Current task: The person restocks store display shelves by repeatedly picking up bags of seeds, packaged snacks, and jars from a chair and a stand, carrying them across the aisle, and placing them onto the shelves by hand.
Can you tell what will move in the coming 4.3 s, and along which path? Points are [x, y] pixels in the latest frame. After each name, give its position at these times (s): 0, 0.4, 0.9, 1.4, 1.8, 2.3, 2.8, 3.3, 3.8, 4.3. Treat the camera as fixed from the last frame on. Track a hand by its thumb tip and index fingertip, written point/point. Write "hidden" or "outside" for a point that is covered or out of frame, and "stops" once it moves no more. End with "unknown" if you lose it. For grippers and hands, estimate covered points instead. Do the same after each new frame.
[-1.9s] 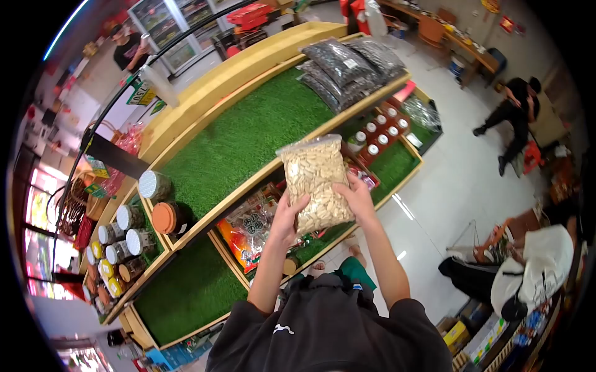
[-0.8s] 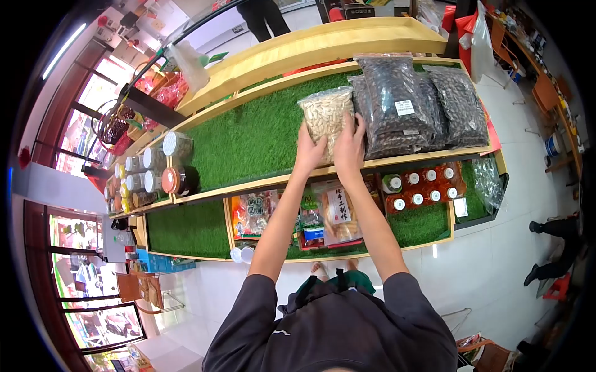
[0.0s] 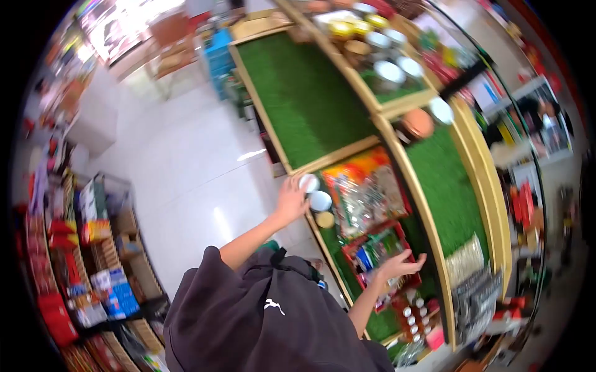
left hand: [307, 205]/[306, 182] [192, 237]/[186, 237] [195, 236]/[198, 242] [153, 132]/[155, 132] [149, 150]/[151, 154] [141, 108]/[142, 112] [151, 71]/[151, 74] [163, 65]/[161, 70] [163, 68]/[162, 74] [160, 52]/[157, 57]
right hand: [411, 249]/[425, 254] [277, 154]/[281, 144] [274, 172]/[276, 176] [221, 94]/[223, 94] [221, 96]/[227, 99] [190, 79]/[193, 81] [181, 55]/[180, 58] [166, 62]/[166, 69] [170, 63]/[171, 69] [163, 62]/[165, 66]

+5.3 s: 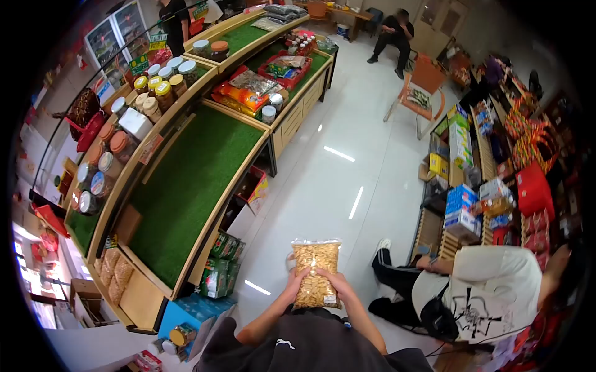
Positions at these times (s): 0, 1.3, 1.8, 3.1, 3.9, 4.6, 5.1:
clear bag of golden yellow seeds: [316, 272] [330, 107] [334, 75] [268, 16] stops
left hand: [308, 269]/[307, 264] [327, 101]/[322, 108] [331, 69]/[326, 76] [270, 18]/[258, 22] [348, 143]/[349, 147] [358, 180]/[357, 182] [354, 244]/[358, 250]
right hand: [320, 271]/[320, 271] [340, 115]/[339, 117] [342, 83]/[342, 86] [279, 17]/[281, 17] [297, 79]/[290, 78] [293, 147]/[291, 146] [281, 243]/[279, 245]

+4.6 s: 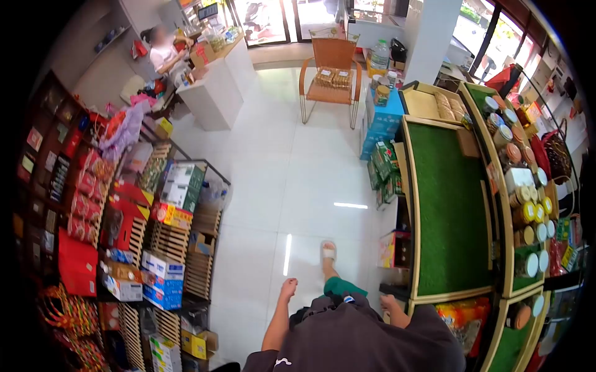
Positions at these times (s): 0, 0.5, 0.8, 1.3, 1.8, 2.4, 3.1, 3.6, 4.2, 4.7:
clear labelled box of brown snacks: [325, 76] [325, 76] [325, 76] [325, 76] [325, 76] [325, 76] [321, 71] [328, 74] [331, 118] [343, 162]
left hand: [296, 281]/[296, 281] [284, 212]/[278, 210] [279, 178]/[276, 180] [283, 126]/[283, 128] [298, 94]/[297, 97] [314, 77]/[309, 79] [316, 71]/[311, 76] [325, 74]/[323, 79] [333, 112]/[335, 116] [347, 156]/[350, 158]
right hand: [380, 296]/[382, 298] [351, 179]/[352, 181] [359, 192]/[360, 196] [352, 144]/[354, 150] [350, 105]/[351, 109] [329, 91]/[329, 95] [323, 72]/[323, 80] [329, 72]/[325, 79] [318, 116]/[317, 125] [326, 156]/[324, 166]

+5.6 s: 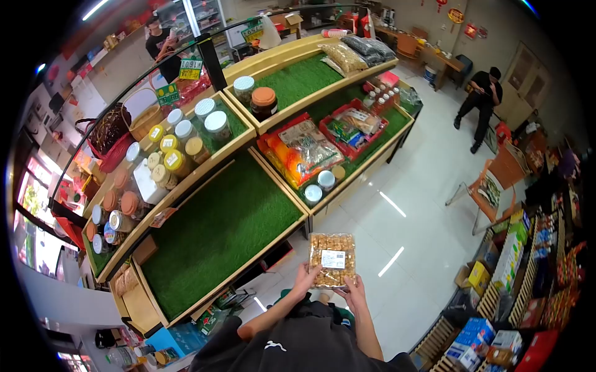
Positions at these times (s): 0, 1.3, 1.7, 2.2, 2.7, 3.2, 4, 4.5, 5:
clear labelled box of brown snacks: [332, 260] [302, 66] [295, 68] [302, 63] hidden hidden hidden hidden hidden
left hand: [320, 266]/[311, 264] [305, 76]/[291, 75] [297, 78]/[281, 76] [309, 79]/[294, 79] [360, 293]/[359, 295] [405, 277]/[405, 273] outside outside outside
right hand: [347, 277]/[350, 273] [319, 67]/[318, 72] [307, 72]/[308, 75] [311, 77]/[313, 72] [321, 237]/[314, 237] [311, 244]/[311, 238] [234, 347]/[236, 345] [236, 341]/[238, 336] outside

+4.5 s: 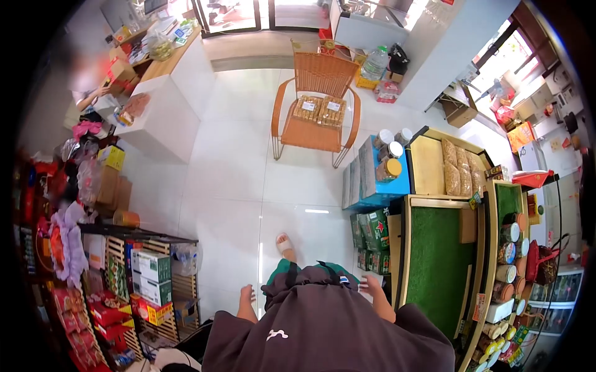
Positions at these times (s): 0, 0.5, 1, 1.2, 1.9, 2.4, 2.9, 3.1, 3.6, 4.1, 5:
clear labelled box of brown snacks: [332, 111] [332, 111] [332, 111] [333, 109] [324, 119] [322, 156] [298, 272] [285, 310] [317, 363] outside outside
left hand: [251, 284]/[250, 285] [284, 180]/[283, 180] [314, 123]/[311, 126] [316, 110]/[310, 114] [311, 116]/[308, 121] [312, 146]/[312, 152] [304, 254]/[303, 254] [292, 294]/[295, 289] [321, 348]/[324, 343] outside/[367, 368] outside
right hand: [363, 275]/[363, 275] [345, 184]/[344, 188] [335, 134]/[337, 139] [335, 120]/[342, 125] [325, 119]/[322, 130] [311, 161]/[313, 174] [279, 268]/[281, 275] [265, 302]/[267, 307] [295, 354]/[293, 355] outside outside

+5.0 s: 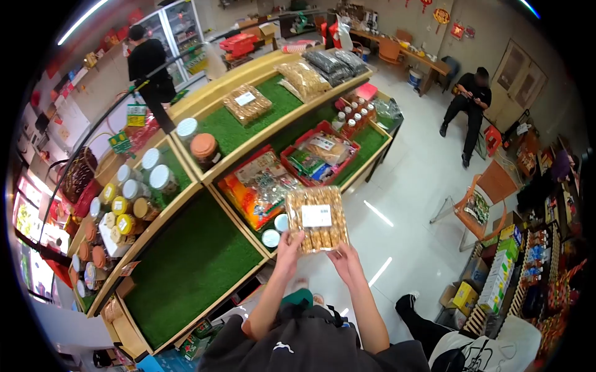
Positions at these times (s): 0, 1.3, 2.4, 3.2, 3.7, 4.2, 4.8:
clear labelled box of brown snacks: [316, 219] [286, 80] [273, 79] hidden hidden hidden hidden
left hand: [301, 233]/[298, 230] [272, 106]/[259, 94] [270, 128]/[259, 118] [339, 339]/[339, 337] [307, 363]/[310, 361] outside outside
right hand: [340, 245]/[339, 237] [298, 95]/[296, 100] [280, 109]/[276, 107] [266, 313]/[267, 312] [246, 318]/[248, 313] [202, 368]/[205, 366] outside

